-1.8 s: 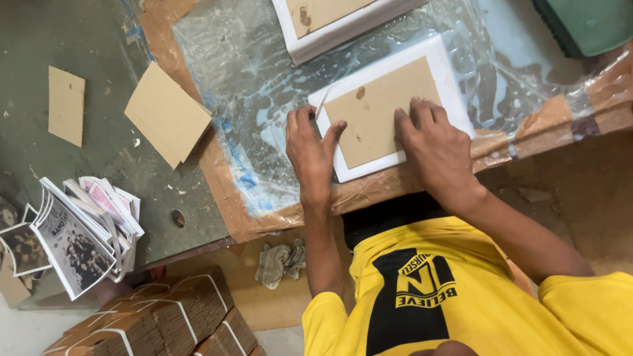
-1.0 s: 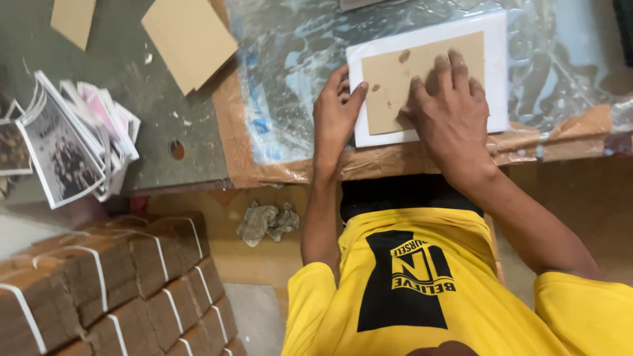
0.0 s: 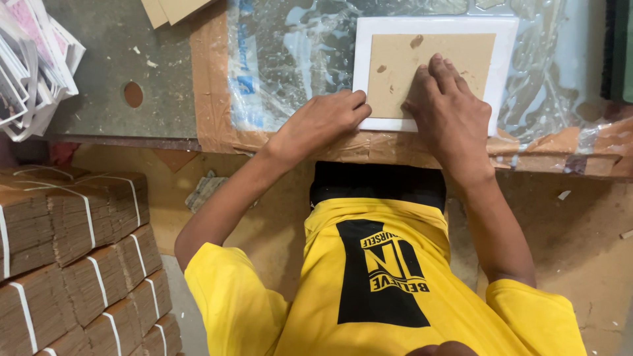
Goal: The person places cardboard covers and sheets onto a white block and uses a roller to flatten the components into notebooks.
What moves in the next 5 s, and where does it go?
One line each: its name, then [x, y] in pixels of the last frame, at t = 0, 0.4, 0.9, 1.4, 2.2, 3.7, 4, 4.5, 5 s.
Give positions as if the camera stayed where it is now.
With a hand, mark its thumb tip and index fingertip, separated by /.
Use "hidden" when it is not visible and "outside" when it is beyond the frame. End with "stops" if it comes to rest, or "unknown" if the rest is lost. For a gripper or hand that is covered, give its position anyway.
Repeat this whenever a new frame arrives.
tan cardboard on white cover sheet: [430, 76] [432, 76] [428, 70] [429, 72] [431, 80] [402, 6] [311, 2] [399, 108] [429, 80]
white paper sheet with dark specks: hidden hidden hidden hidden hidden [475, 71] [498, 25] stops
left hand: [354, 118]/[356, 114] [355, 111]/[357, 109] [372, 102]/[361, 89] [388, 93]/[387, 67] [389, 103]/[374, 6] [320, 76]/outside [261, 98]/[223, 16] [335, 147]/[304, 51] [364, 102]/outside
right hand: [406, 106]/[423, 67] [411, 104]/[427, 67] [423, 98]/[428, 63] [422, 99]/[429, 67] [430, 132]/[432, 108] [447, 120]/[460, 86] [454, 117]/[466, 84] [506, 123]/[474, 91] [478, 95]/[544, 15]

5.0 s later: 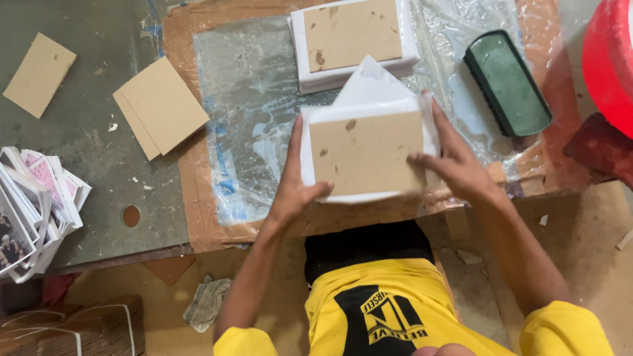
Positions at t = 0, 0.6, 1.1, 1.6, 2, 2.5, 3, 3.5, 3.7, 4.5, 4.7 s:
tan cardboard on white cover sheet: [368, 154] [348, 28] [359, 64] stops
white paper sheet with dark specks: [370, 84] [370, 84] [347, 137] [368, 167] [370, 167] [380, 171] [402, 175] [409, 178] [410, 174] [403, 168] [399, 164]
left hand: [327, 183]/[298, 112] [321, 66]/[277, 26] [339, 194]/[311, 162] [340, 185]/[331, 155] [338, 182]/[327, 152] [320, 147]/[308, 125] [319, 128]/[294, 97] [314, 129]/[307, 95] [316, 130]/[309, 98] [301, 125]/[296, 91] [308, 140]/[303, 104]
right hand: [411, 154]/[428, 93] [395, 35]/outside [415, 130]/[424, 106] [429, 178]/[440, 161] [426, 181]/[439, 156] [422, 185]/[433, 159] [426, 190]/[420, 165] [426, 190]/[421, 165] [426, 189]/[422, 164] [423, 186]/[419, 161] [422, 183]/[419, 160]

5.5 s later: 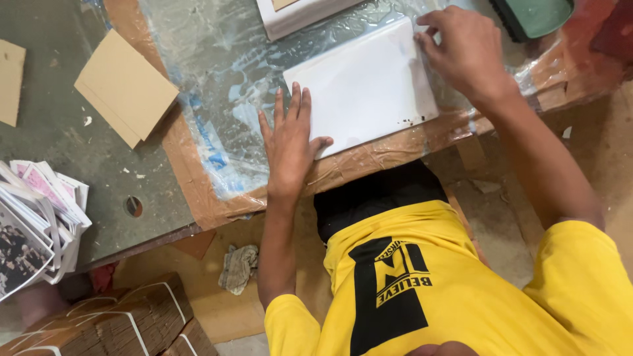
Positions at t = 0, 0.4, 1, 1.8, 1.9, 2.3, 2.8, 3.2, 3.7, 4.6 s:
white paper sheet with dark specks: [361, 87] [361, 87] [352, 105] stops
tan cardboard with several smudges: [128, 87] [128, 87] [128, 87] [128, 87] [128, 87] [128, 87] [128, 87] [128, 87] [128, 87] [108, 118]
green hand brush: [534, 16] [534, 16] [534, 16] [534, 16] [534, 16] [534, 16] [465, 17] [368, 80] [438, 79] [461, 17]
left hand: [331, 145]/[305, 89] [331, 145]/[303, 89] [331, 146]/[303, 90] [330, 152]/[303, 90] [330, 152]/[302, 88] [331, 153]/[302, 88] [327, 156]/[295, 91] [330, 160]/[298, 95] [422, 131]/[413, 97] [178, 117]/[128, 96]
right hand: [417, 39]/[418, 22] [405, 32]/[405, 9] [396, 19]/outside [397, 26]/[385, 12] [370, 54]/[360, 40] [408, 35]/[424, 28] [438, 42]/outside [352, 123]/[350, 67] [429, 88]/[422, 64] [458, 37]/[481, 7]

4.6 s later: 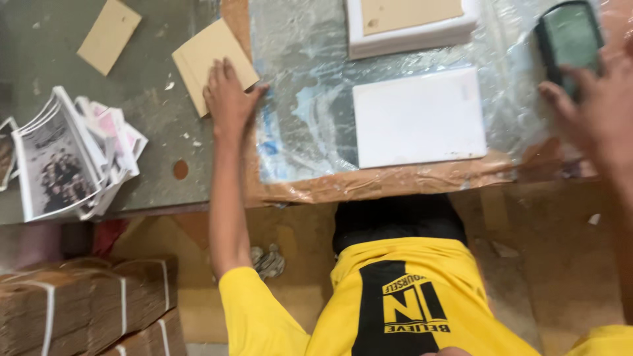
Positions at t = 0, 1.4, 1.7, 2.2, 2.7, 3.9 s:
tan cardboard with several smudges: [215, 65] [422, 87] [420, 88] [431, 113] [435, 116] [425, 133]
green hand brush: [572, 47] [603, 72] stops
left hand: [261, 82]/[226, 53] [384, 152]/[391, 139] [383, 147]/[392, 134] [385, 124]/[377, 101] [384, 112]/[367, 88] [385, 133]/[380, 109]
right hand: [560, 67]/[594, 43] [471, 135]/[468, 106] [474, 130]/[466, 103] [469, 128]/[475, 119] [451, 144]/[449, 127] [430, 141]/[422, 128]

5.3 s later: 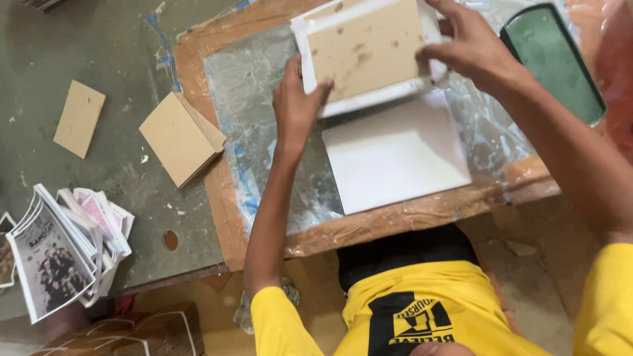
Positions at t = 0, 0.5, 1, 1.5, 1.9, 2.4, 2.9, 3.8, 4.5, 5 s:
white paper sheet with dark specks: [371, 54] [363, 41] [376, 25] stops
tan cardboard with several smudges: [368, 49] [362, 38] [377, 22] stops
green hand brush: [556, 64] [556, 64] [550, 64] [564, 66] [596, 87] [536, 41] [526, 13] [540, 60] [458, 136] [388, 139]
left hand: [330, 85]/[301, 55] [320, 72]/[283, 39] [356, 199]/[340, 136] [363, 202]/[339, 136] [362, 199]/[340, 136] [361, 199]/[338, 137] [362, 200]/[339, 139] [366, 204]/[343, 145] [360, 207]/[343, 152] [494, 208]/[502, 176]
right hand: [420, 57]/outside [401, 33]/[415, 1] [531, 113]/[570, 61] [509, 94]/[567, 66] [545, 108]/[619, 82] [512, 59]/[570, 20] [517, 48]/[542, 15] [511, 84]/[556, 46] [436, 173]/[454, 130] [374, 183]/[387, 140]

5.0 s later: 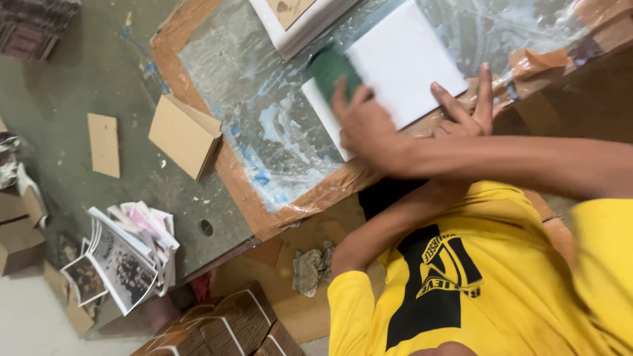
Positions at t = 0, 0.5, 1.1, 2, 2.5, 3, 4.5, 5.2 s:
tan cardboard with long smudge: [182, 136] [182, 136] [161, 126] [342, 82] [341, 84] [343, 83] [367, 89] [367, 89]
green hand brush: [336, 79] outside outside stops
left hand: [463, 114]/[459, 76] [269, 179]/[246, 164] [195, 130]/[189, 149] [335, 152]/[335, 120] [330, 152]/[331, 117] [331, 151]/[332, 115] [321, 108]/[285, 89] [317, 107]/[283, 95]
right hand: [343, 130]/[341, 82] [397, 36]/[409, 7] [411, 75]/[395, 38] [403, 75]/[393, 52] [400, 76]/[389, 55] [403, 72]/[390, 54] [375, 102]/[368, 75] [370, 107]/[361, 81]

